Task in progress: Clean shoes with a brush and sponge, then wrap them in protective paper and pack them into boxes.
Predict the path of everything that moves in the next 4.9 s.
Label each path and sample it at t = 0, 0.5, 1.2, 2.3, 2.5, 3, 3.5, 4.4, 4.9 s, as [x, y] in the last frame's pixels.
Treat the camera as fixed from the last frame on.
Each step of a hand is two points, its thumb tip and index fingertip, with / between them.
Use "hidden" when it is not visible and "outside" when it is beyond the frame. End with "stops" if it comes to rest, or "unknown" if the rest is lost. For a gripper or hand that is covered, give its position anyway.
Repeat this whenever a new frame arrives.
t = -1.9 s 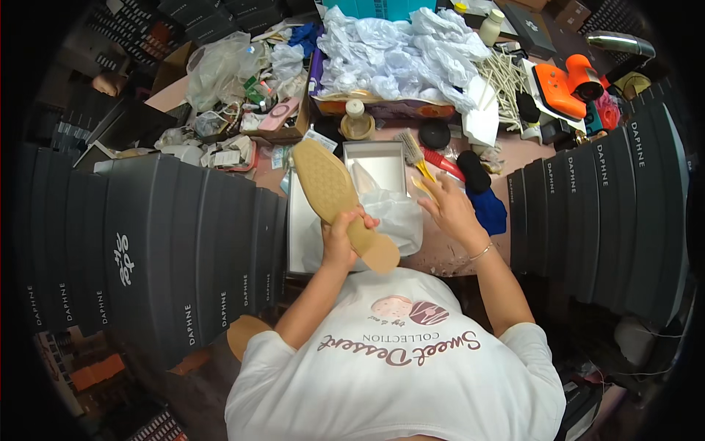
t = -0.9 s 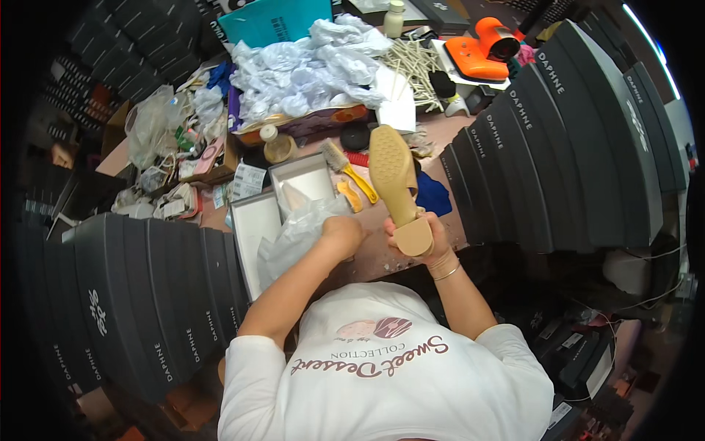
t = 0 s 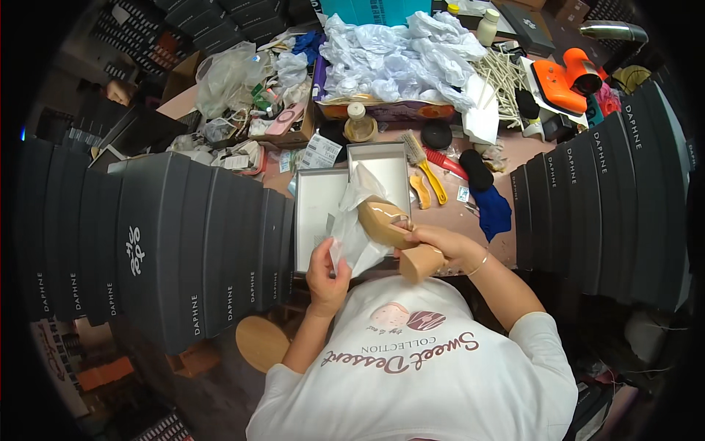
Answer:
tan block-heel shoe: [397, 234] [386, 246] [464, 230] [369, 225] [383, 196] [385, 214] [389, 222] [334, 240] [342, 252]
translucent white shoe bag: [355, 235] [344, 240] [459, 215] [373, 221] [387, 200] [384, 216] [384, 224] [329, 246] [338, 259]
beige shoe in white wrapping: [367, 182] [367, 182] [367, 182] [367, 182] [367, 182] [367, 182] [367, 182] [299, 224] [302, 242]
grey shoebox base: [381, 193] [381, 193] [381, 193] [381, 193] [381, 193] [381, 193] [381, 193] [326, 232] [329, 247]
small blue and white packet: [463, 194] [463, 194] [463, 194] [463, 194] [463, 194] [461, 193] [460, 206] [402, 210] [405, 201]
left hand: [341, 262]/[330, 233] [349, 225]/[352, 207] [448, 302]/[457, 296] [335, 230]/[330, 188] [367, 190]/[360, 179] [403, 240]/[373, 222] [360, 242]/[342, 225] [295, 270]/[294, 273] [307, 286]/[306, 281]
right hand: [406, 236]/[390, 230] [403, 240]/[377, 242] [466, 207]/[449, 191] [413, 231]/[397, 225] [384, 233]/[391, 203] [456, 206]/[456, 190] [455, 206]/[465, 193] [402, 194]/[402, 188] [403, 195]/[402, 188]

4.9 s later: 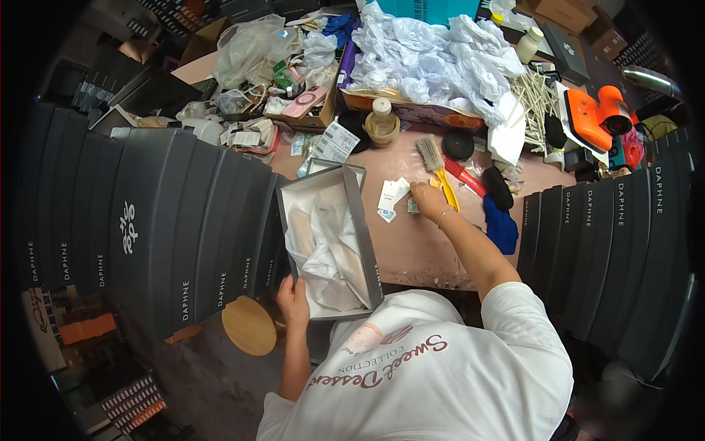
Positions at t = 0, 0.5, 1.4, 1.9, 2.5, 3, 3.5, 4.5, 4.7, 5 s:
translucent white shoe bag: [336, 256] [345, 248] [400, 239] hidden hidden hidden hidden hidden hidden hidden
beige shoe in white wrapping: [303, 235] [312, 226] [382, 205] hidden hidden hidden hidden hidden hidden hidden
grey shoebox base: [329, 245] [338, 238] [395, 219] [361, 220] [376, 239] outside outside outside stops
grey shoebox lid with white logo: [336, 171] [332, 186] [324, 217] [406, 214] [380, 223] outside outside outside stops
small blue and white packet: [413, 205] [391, 194] [421, 186] hidden hidden hidden hidden hidden hidden hidden
white paper tags: [392, 195] [392, 201] [406, 208] hidden hidden hidden hidden hidden hidden hidden
left hand: [301, 279]/[300, 273] [304, 269]/[302, 266] [345, 247]/[339, 236] [367, 261]/[377, 252] [355, 231]/[356, 233] [404, 364]/[460, 335] [432, 369]/[454, 358] [172, 371]/[157, 321] [157, 350]/[144, 306] [134, 316]/[130, 283]
right hand: [412, 198]/[412, 191] [403, 199]/[401, 188] [416, 234]/[431, 206] [451, 236]/[427, 229] [400, 237]/[401, 238] outside outside [257, 323]/[239, 295] [190, 323]/[166, 297] [156, 256]/[169, 221]

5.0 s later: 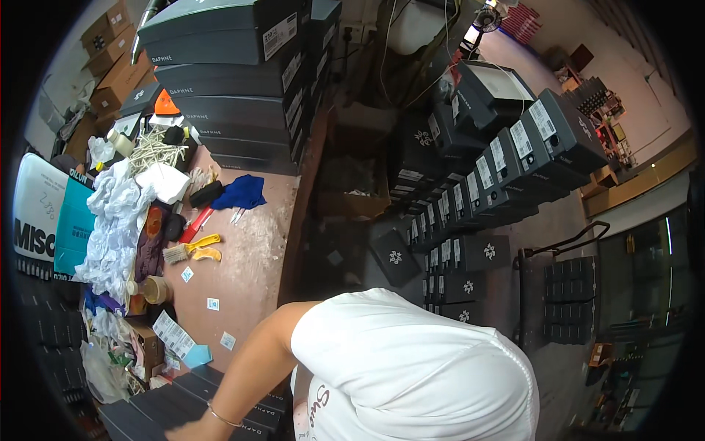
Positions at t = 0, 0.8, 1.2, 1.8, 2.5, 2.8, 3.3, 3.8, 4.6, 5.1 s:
grey shoebox base: hidden [207, 318] [198, 303] [173, 295] stops
grey shoebox lid with white logo: hidden [198, 313] [192, 295] [191, 344] stops
white pointed high-heel pump: hidden hidden hidden hidden hidden [202, 277] [192, 259] [206, 324] [200, 320] [196, 322]
ribbed white foam sheet: hidden hidden hidden [198, 291] [196, 290] [185, 238] [170, 244] stops
left hand: outside [191, 354]/[190, 340] [198, 334]/[189, 328] [192, 366]/[187, 365] [233, 308]/[233, 308] [251, 292]/[235, 285] [221, 299]/[220, 297] [189, 329]/[204, 301] [197, 322]/[195, 317] [194, 326]/[194, 315]
right hand: outside [203, 262]/[209, 286] [209, 247]/[215, 267] [254, 356]/[243, 351] [239, 281]/[226, 278] [258, 275]/[265, 280] [189, 247]/[177, 251] [202, 320]/[184, 321] [212, 310]/[198, 312] [201, 323]/[172, 329]

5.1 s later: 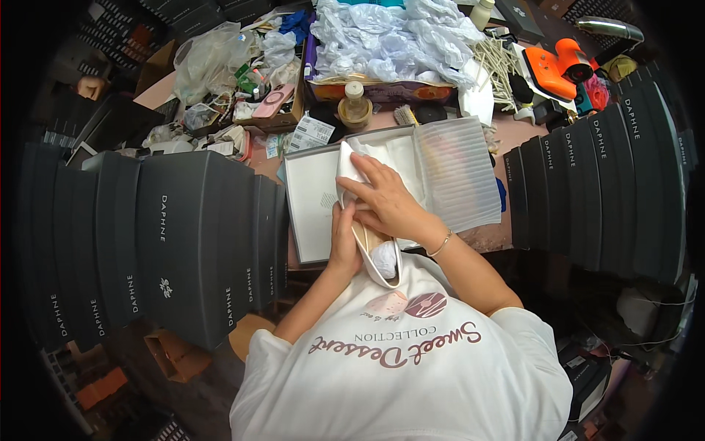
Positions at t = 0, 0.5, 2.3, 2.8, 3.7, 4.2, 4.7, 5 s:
white pointed high-heel pump: [367, 215] [376, 208] [315, 198] [314, 137] stops
ribbed white foam sheet: [457, 176] [457, 176] [457, 176] [403, 224] [353, 199] [306, 194] [322, 202] [312, 218]
white fabric shoe bag: [397, 163] [397, 163] [396, 171] [465, 157] [444, 230] [438, 236] [423, 228] [434, 228]
white fabric shoe bag: hidden hidden hidden hidden hidden [373, 189] [383, 174] [328, 181]
left hand: [353, 201]/[360, 190] [361, 194]/[363, 187] [325, 187]/[320, 168] [335, 238]/[336, 235] [299, 243]/[327, 231] [406, 233]/[419, 212] [370, 217]/[381, 204] [329, 213]/[326, 197]
right hand: [361, 210]/[340, 178] [391, 263]/[387, 247] [415, 199]/[416, 194] [432, 194]/[436, 191] [402, 210]/[402, 203] [398, 200]/[403, 188] [390, 193]/[398, 187] [396, 193]/[398, 191]

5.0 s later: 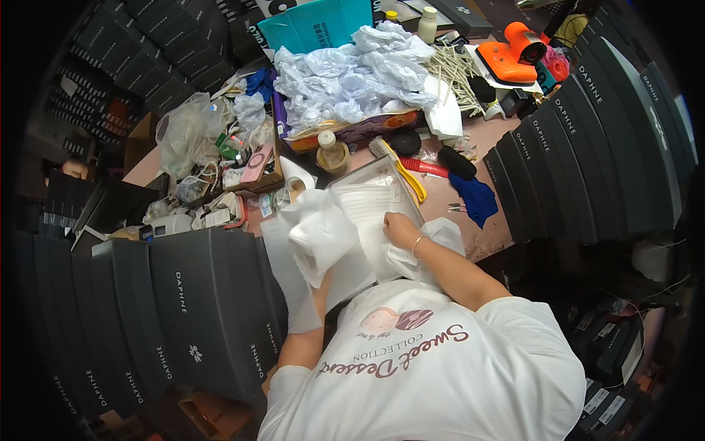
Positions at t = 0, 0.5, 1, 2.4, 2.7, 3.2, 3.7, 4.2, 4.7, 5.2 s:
white pointed high-heel pump: [322, 234] [386, 228] hidden hidden [388, 220] [335, 245] [382, 231] [356, 222] [372, 242] [380, 245]
ribbed white foam sheet: [314, 270] [418, 196] [373, 230] [436, 203] stops
white fabric shoe bag: [432, 247] [500, 213] [389, 225] [380, 203] stops
white fabric shoe bag: [321, 232] [385, 228] [371, 231] [371, 231] [382, 225] [327, 244] [291, 241] [313, 255] stops
left hand: [329, 260]/[323, 246] [376, 243]/[383, 227] [359, 247]/[341, 228] [369, 244]/[351, 227] [364, 231]/[333, 212] [268, 233]/[286, 216] [222, 254]/[233, 233] [321, 222]/[354, 209] [365, 244]/[366, 230] [375, 257]/[365, 240]
right hand: [388, 224]/[389, 221] [475, 168]/[474, 162] [360, 161]/[365, 152] [403, 230]/[409, 210] [380, 247]/[385, 236] [392, 232]/[388, 226] [414, 227]/[403, 223] [387, 278]/[394, 233] [375, 238]/[372, 223] [372, 238]/[379, 224]

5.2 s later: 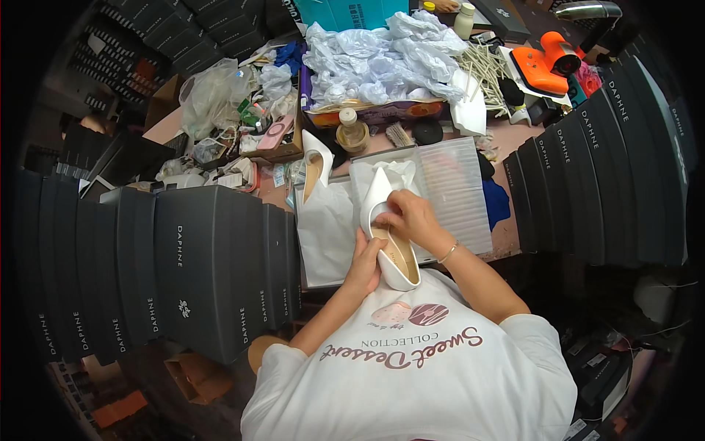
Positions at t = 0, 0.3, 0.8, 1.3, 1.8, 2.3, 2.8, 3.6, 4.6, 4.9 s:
yellow sponge: hidden hidden hidden hidden hidden [426, 180] [414, 188] [431, 166] [410, 70] [379, 229]
yellow-handled brush: [399, 137] [399, 137] [399, 137] [399, 137] [399, 137] [399, 137] [399, 137] [412, 155] [371, 55] [377, 70]
red-handled brush: [442, 161] [442, 161] [442, 161] [442, 161] [442, 161] [442, 161] [442, 161] [427, 155] [379, 51] [396, 69]
white pointed high-heel pump: [389, 229] [389, 230] [348, 225] [360, 239] [371, 254] [357, 264] [354, 266] [365, 267] [366, 264] [365, 258]
ribbed white foam sheet: [449, 196] [449, 196] [449, 196] [437, 210] [436, 215] [422, 202] [450, 203] stops
left hand: [382, 240]/[375, 222] [384, 245]/[379, 222] [332, 192]/[357, 185] [334, 200]/[378, 203] [369, 212]/[387, 219] [340, 229]/[363, 226] [338, 225]/[359, 226] [356, 222]/[387, 228] [349, 225]/[381, 221] [353, 215]/[381, 213]
right hand: [383, 221]/[392, 208] [381, 218]/[388, 167] [354, 235]/[345, 185] [417, 224]/[433, 207] [439, 201]/[445, 206] [412, 220]/[416, 187] [419, 193]/[421, 190] [437, 167]/[437, 161] [405, 70]/[410, 52] [386, 223]/[388, 218]

